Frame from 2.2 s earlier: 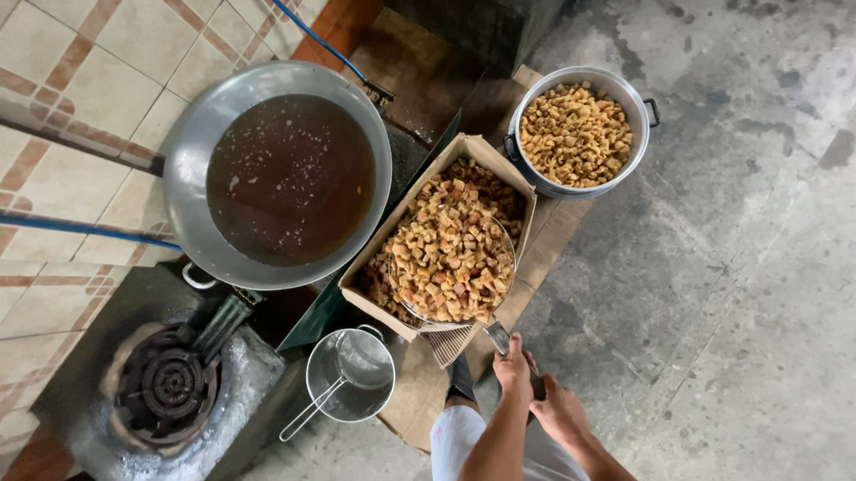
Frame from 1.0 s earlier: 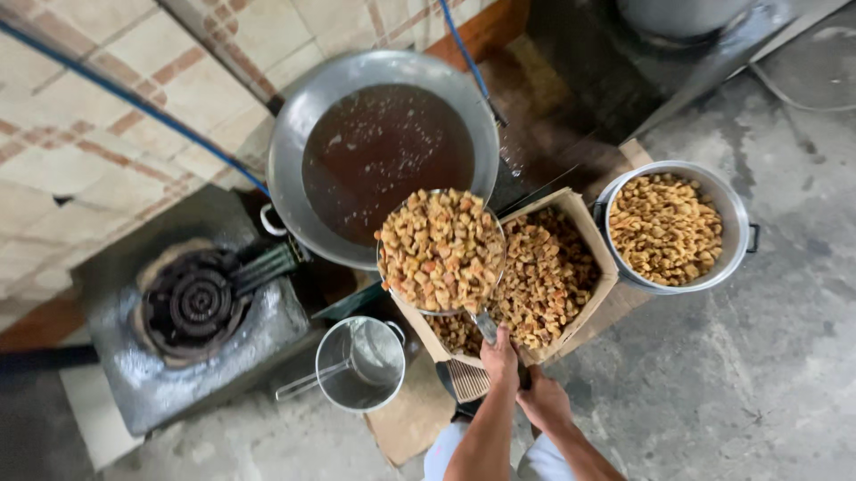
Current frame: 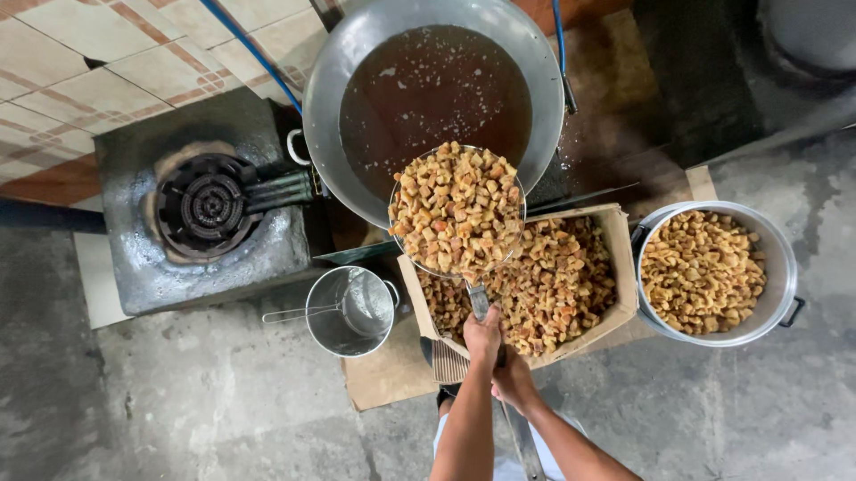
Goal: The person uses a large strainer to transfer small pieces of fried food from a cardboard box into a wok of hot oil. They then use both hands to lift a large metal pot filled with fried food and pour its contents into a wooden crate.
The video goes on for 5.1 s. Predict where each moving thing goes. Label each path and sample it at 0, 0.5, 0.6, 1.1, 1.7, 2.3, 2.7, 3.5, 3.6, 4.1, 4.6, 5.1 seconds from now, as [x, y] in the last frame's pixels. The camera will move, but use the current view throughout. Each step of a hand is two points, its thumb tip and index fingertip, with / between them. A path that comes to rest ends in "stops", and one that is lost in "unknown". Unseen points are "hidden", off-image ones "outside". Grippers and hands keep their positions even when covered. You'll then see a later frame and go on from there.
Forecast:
right hand: [484, 363]/[491, 360] [474, 360]/[475, 353] [470, 359]/[473, 351] [471, 361]/[472, 364] [473, 363]/[473, 368] [475, 366]/[477, 375] [477, 367]/[477, 373] [476, 359]/[481, 368] [475, 357]/[482, 367] [476, 362]/[483, 369] [476, 362]/[485, 369] [473, 361]/[478, 369]

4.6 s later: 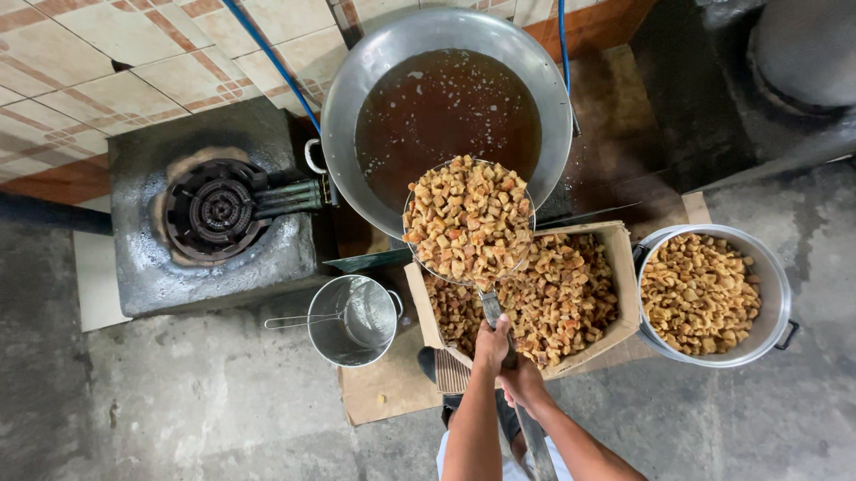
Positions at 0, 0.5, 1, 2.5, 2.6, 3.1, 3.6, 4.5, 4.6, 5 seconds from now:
left hand: [505, 314]/[505, 321] [502, 313]/[502, 318] [495, 311]/[494, 317] [496, 312]/[492, 320] [490, 316]/[485, 320] [491, 318]/[488, 322] [495, 313]/[491, 316] stops
right hand: [492, 368]/[501, 375] [489, 366]/[494, 375] [477, 363]/[481, 368] [480, 362]/[484, 362] [478, 385]/[480, 370] [565, 304]/[592, 304] [525, 295]/[554, 303] [506, 271]/[521, 268] [499, 272]/[504, 273] [532, 248]/[556, 232]

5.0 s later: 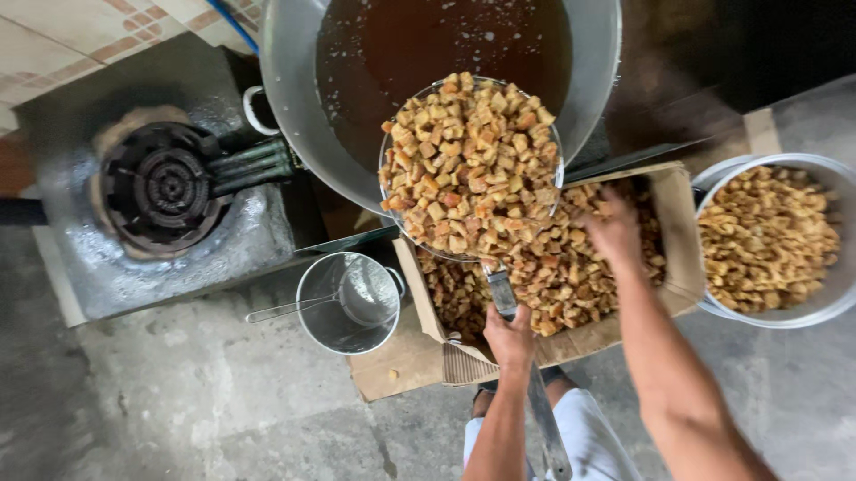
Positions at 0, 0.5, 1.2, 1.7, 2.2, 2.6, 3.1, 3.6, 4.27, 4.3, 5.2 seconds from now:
large wire strainer with long metal handle: [473, 179] [478, 176] [468, 178] [474, 180] [474, 181] [471, 179] [468, 187] [471, 197] [475, 196] [474, 197] [490, 188]
heap of golden fried food pieces: [471, 168] [475, 164] [466, 166] [472, 168] [471, 170] [469, 168] [464, 176] [467, 186] [472, 185] [471, 186] [486, 177]
left hand: [523, 305]/[517, 307] [524, 303]/[517, 308] [524, 300]/[517, 307] [527, 304]/[521, 306] [529, 306]/[522, 307] [528, 305]/[523, 305] [526, 309]/[518, 312] [523, 321]/[509, 324] [533, 331]/[518, 326] [535, 331]/[519, 325] [565, 321]/[555, 324]
right hand: [576, 212]/[608, 186] [523, 247]/[546, 222] [588, 276]/[638, 270] [558, 277]/[570, 284] [546, 298]/[560, 300] [534, 280]/[524, 283] [520, 396]/[520, 383] [504, 395]/[510, 410] [514, 396]/[516, 399] [514, 395]/[515, 395] [556, 387]/[561, 394]

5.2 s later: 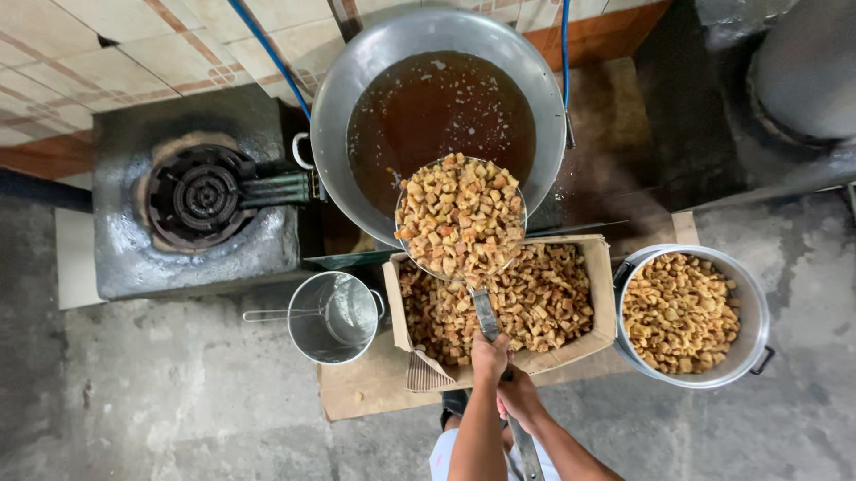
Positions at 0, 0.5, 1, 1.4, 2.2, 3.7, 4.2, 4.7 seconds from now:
large wire strainer with long metal handle: [461, 226] [472, 227] [470, 228] [471, 228] [474, 227] [470, 224] [475, 222] [484, 217]
heap of golden fried food pieces: [460, 218] [476, 218] [474, 221] [473, 220] [478, 215] [477, 209] [477, 203] [485, 194]
right hand: [491, 378]/[494, 384] [492, 381]/[493, 389] [488, 381]/[493, 392] [488, 384]/[489, 389] [487, 381]/[491, 387] [485, 377]/[486, 382] [484, 374]/[484, 380] [475, 365]/[478, 375]

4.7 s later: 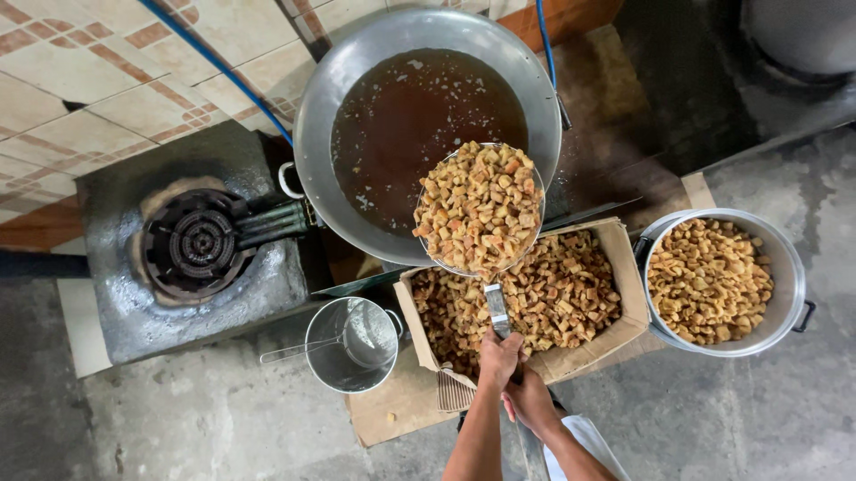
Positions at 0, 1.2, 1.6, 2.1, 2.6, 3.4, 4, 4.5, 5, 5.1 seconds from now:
large wire strainer with long metal handle: [480, 218] [495, 181] [502, 175] [500, 147] [469, 126] [457, 144] [418, 163] [408, 163] stops
heap of golden fried food pieces: [479, 208] [487, 168] [485, 165] [471, 164] [462, 153] stops
handful of fried food pieces: hidden hidden hidden hidden hidden hidden hidden [494, 301] [485, 278] [464, 242]
left hand: [519, 334]/[512, 331] [522, 300]/[517, 300] [527, 289]/[525, 291] [542, 261]/[539, 262] [542, 252]/[551, 255] [460, 295]/[444, 277] [434, 310]/[416, 294] [428, 312]/[409, 297] stops
right hand: [499, 376]/[503, 386] [507, 342]/[515, 333] [511, 329]/[519, 321] [535, 285]/[545, 289] [545, 287]/[555, 280] [485, 289]/[513, 256] [462, 323]/[467, 291] [473, 319]/[476, 296] [484, 273]/[489, 259] [463, 230]/[461, 225]

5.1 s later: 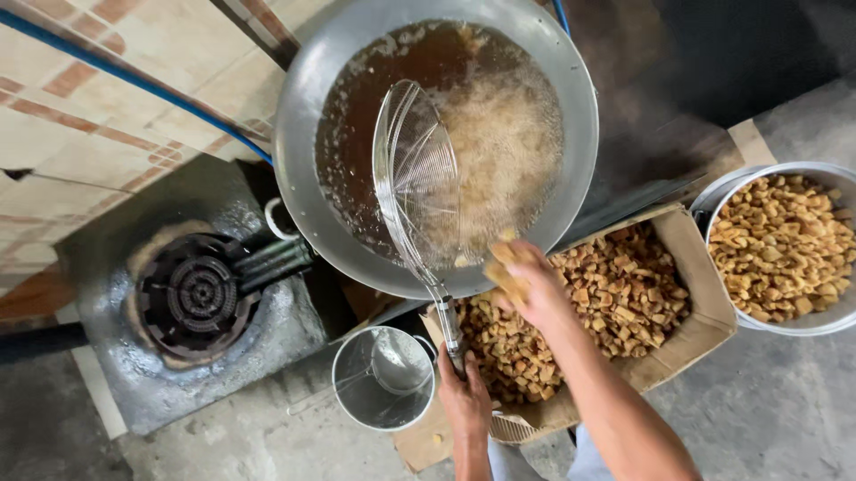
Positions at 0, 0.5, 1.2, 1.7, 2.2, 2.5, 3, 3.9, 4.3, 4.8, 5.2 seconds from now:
large wire strainer with long metal handle: [415, 180] [381, 190] [385, 195] [388, 188] [391, 183] [394, 194] [401, 201] [382, 183] [391, 191] [387, 180] [398, 190]
handful of fried food pieces: [507, 271] [418, 193] hidden hidden hidden hidden hidden hidden hidden hidden hidden
left hand: [469, 357]/[446, 343] [445, 362]/[421, 345] [446, 363]/[420, 348] [450, 364]/[419, 345] [453, 364]/[427, 346] [452, 367]/[427, 349] [457, 374]/[433, 352] [439, 353]/[416, 333] [446, 362]/[422, 345] [443, 353]/[419, 334] [454, 368]/[432, 348]
right hand: [505, 261]/[501, 253] [509, 266]/[510, 249] [516, 352]/[551, 308] [516, 367]/[540, 328] [521, 363]/[542, 332] [522, 357]/[537, 330] [544, 335]/[541, 326] [497, 356]/[527, 311] [498, 338]/[534, 303] [504, 340]/[531, 310] [507, 338]/[528, 311]

